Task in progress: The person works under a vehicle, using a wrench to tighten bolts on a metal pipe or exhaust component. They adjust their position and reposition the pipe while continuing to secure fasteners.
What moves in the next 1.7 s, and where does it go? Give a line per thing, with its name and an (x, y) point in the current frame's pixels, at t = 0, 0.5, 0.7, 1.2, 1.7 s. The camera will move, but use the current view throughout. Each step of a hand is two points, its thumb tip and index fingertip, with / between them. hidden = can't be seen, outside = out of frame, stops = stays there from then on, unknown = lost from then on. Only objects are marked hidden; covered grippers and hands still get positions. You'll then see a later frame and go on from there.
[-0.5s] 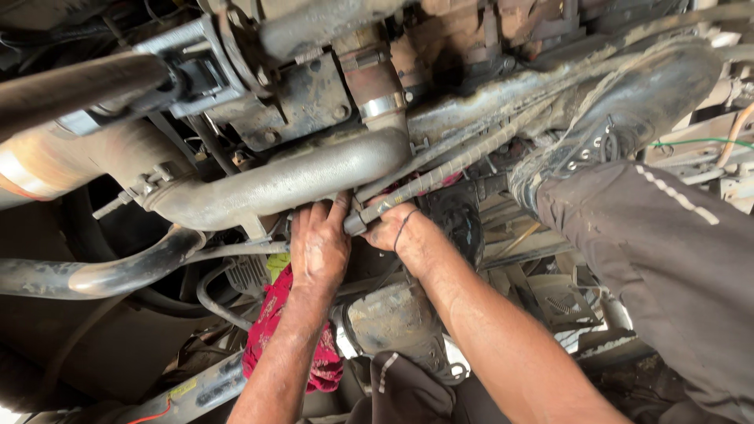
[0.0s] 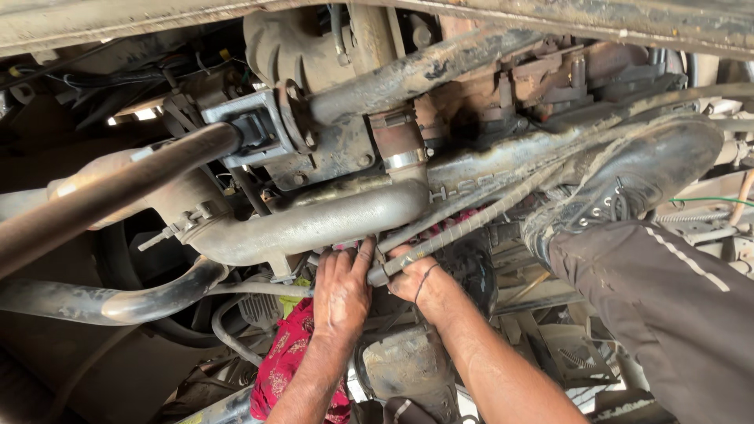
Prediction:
left hand: (361, 282)/(366, 236) (355, 268)/(356, 241) stops

